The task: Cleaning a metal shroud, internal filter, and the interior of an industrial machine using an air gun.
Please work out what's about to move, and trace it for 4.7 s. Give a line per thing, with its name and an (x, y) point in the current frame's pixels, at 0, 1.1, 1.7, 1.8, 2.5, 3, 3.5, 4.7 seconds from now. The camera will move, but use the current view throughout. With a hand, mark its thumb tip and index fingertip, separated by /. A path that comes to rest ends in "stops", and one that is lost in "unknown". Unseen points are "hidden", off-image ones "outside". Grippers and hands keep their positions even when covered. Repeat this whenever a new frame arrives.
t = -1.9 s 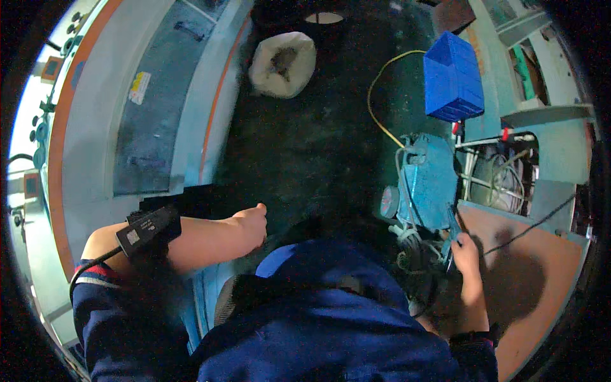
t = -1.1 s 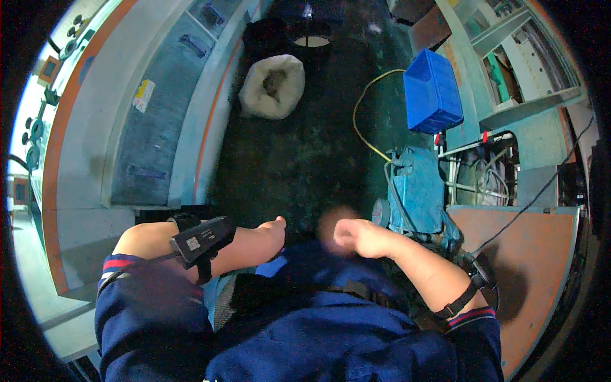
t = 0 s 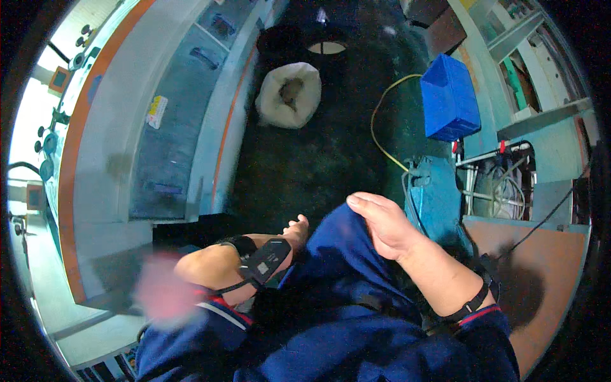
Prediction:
right hand: (351, 202)/(344, 209) (347, 245)/(349, 248) (371, 213)/(365, 215) (368, 209)/(362, 211) (360, 200)/(356, 201) (359, 233)/(346, 228) (343, 219)/(336, 230) (354, 229)/(344, 237)

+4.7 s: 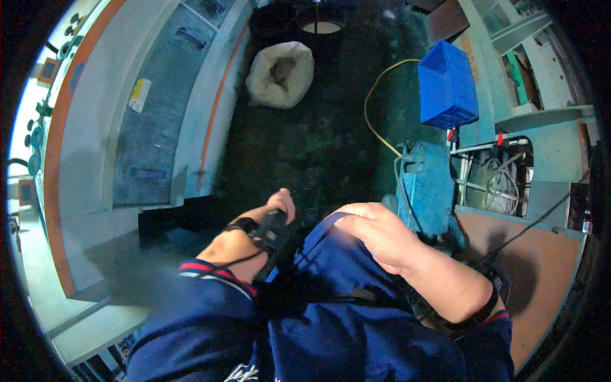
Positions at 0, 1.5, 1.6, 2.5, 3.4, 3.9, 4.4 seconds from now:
teal spray gun: (456, 232) (436, 256) (439, 258) (434, 254) outside outside outside
gray spray gun hose: hidden (427, 309) (426, 310) (398, 326) outside outside outside
left hand: (287, 218)/(287, 213) (367, 337)/(379, 326) (350, 324)/(360, 311) (253, 338)/(251, 327) outside/(309, 372) outside outside
right hand: (344, 217)/(333, 225) (436, 275)/(450, 261) (434, 271)/(448, 257) (432, 272)/(434, 271) outside outside outside

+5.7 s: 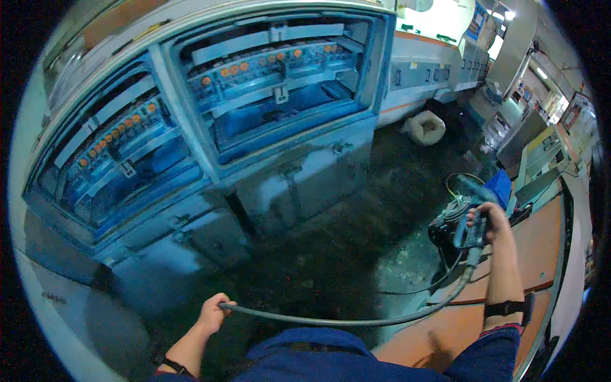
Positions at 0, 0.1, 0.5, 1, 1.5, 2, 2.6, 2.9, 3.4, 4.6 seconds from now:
teal spray gun: (480, 205) (458, 210) (261, 245) (219, 241) (225, 229) (267, 210) (339, 164) (361, 148) (342, 118) (222, 117)
gray spray gun hose: (348, 323) (322, 330) (198, 367) (175, 357) (156, 314) (183, 312) (236, 297) (252, 284) (253, 282) (229, 279)
left hand: (235, 305)/(228, 308) (206, 304)/(204, 310) (135, 330)/(141, 335) (129, 328)/(136, 333) (126, 295)/(132, 300) (138, 283)/(140, 286) (154, 289)/(153, 291) (157, 287)/(159, 289) (174, 295)/(177, 292) (176, 305)/(181, 302)
right hand: (482, 205)/(477, 208) (457, 212)/(450, 214) (255, 248)/(255, 248) (211, 238)/(215, 244) (219, 222)/(223, 225) (250, 221)/(272, 213) (329, 174)/(348, 164) (351, 159)/(368, 150) (344, 128)/(348, 114) (232, 121)/(228, 115)

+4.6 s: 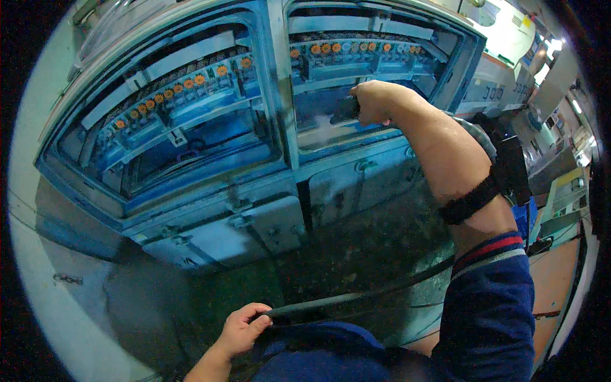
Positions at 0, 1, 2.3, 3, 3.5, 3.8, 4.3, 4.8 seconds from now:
teal spray gun: (347, 109) (354, 111) (322, 116) (381, 103) (424, 92) (381, 96) (317, 124) (420, 105)
gray spray gun hose: (358, 296) (312, 236) (308, 223) (349, 191) (389, 175) (364, 190) (283, 249) (288, 240)
left hand: (269, 319)/(271, 313) (234, 244)/(239, 244) (231, 227)/(235, 223) (276, 200)/(275, 198) (321, 177)/(318, 178) (285, 195)/(285, 193) (204, 237)/(208, 233) (194, 227)/(199, 226)
right hand: (366, 119)/(351, 108) (362, 118)/(366, 113) (331, 123)/(335, 122) (382, 103)/(389, 106) (429, 96)/(429, 92) (387, 102)/(383, 102) (323, 133)/(325, 125) (420, 115)/(425, 115)

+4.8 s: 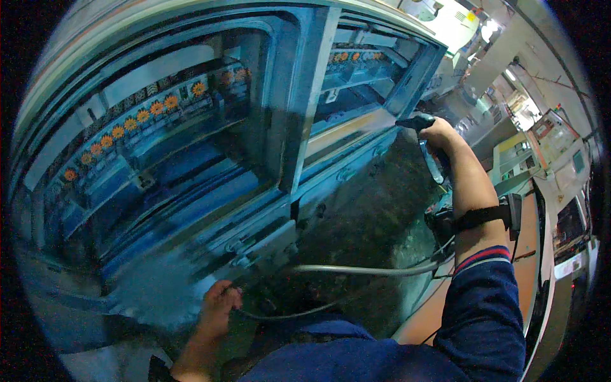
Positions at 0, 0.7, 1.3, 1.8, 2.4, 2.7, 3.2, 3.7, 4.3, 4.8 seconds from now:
teal spray gun: (421, 124) (415, 127) (411, 105) (419, 153) (428, 194) (372, 237) (464, 184) (440, 165) (407, 145) (371, 160)
gray spray gun hose: (353, 270) (348, 264) (330, 244) (343, 283) (362, 308) (365, 333) (424, 302) (420, 292) (420, 259) (429, 251)
left hand: (236, 292)/(237, 288) (219, 273)/(226, 279) (204, 273)/(213, 279) (216, 278)/(220, 277) (262, 300)/(259, 297) (279, 328)/(272, 321) (349, 336)/(341, 332) (356, 333)/(349, 332) (364, 293)/(351, 292) (393, 302)/(380, 304)
right hand: (422, 134)/(424, 132) (406, 133)/(408, 132) (396, 108)/(405, 111) (411, 160)/(417, 153) (420, 207)/(434, 189) (382, 258)/(381, 230) (460, 198)/(468, 185) (444, 177)/(448, 167) (417, 158)/(414, 146) (386, 168)/(379, 157)

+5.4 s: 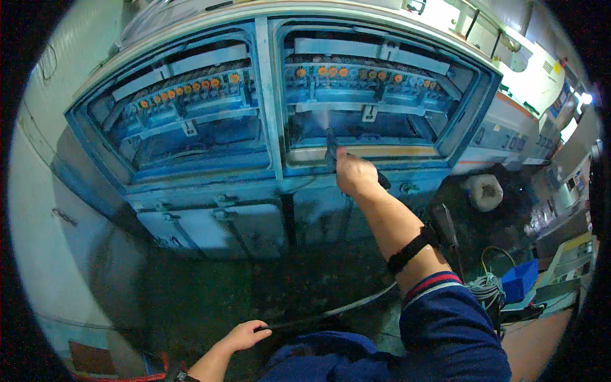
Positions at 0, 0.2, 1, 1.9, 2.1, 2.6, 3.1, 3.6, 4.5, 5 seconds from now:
teal spray gun: (332, 154) (327, 161) (428, 145) (405, 149) (378, 148) (385, 158) (341, 145) (397, 146) (461, 136) (486, 134)
gray spray gun hose: (342, 309) (339, 310) (396, 281) (382, 293) (357, 304) (326, 323) (322, 334) (321, 335) (334, 319) (347, 317)
left hand: (271, 333)/(268, 328) (272, 335)/(268, 331) (334, 316)/(323, 310) (302, 324)/(294, 320) (272, 324)/(267, 319) (240, 320)/(238, 314) (233, 326)/(231, 319) (227, 326)/(225, 320) (200, 302)/(200, 298) (204, 312)/(204, 308)
right hand: (344, 165)/(345, 155) (341, 173)/(340, 162) (428, 155)/(431, 145) (403, 161)/(406, 151) (386, 161)/(389, 151) (391, 169)/(396, 159) (350, 165)/(358, 148) (400, 164)/(411, 153) (448, 144)/(460, 147) (473, 137)/(479, 144)

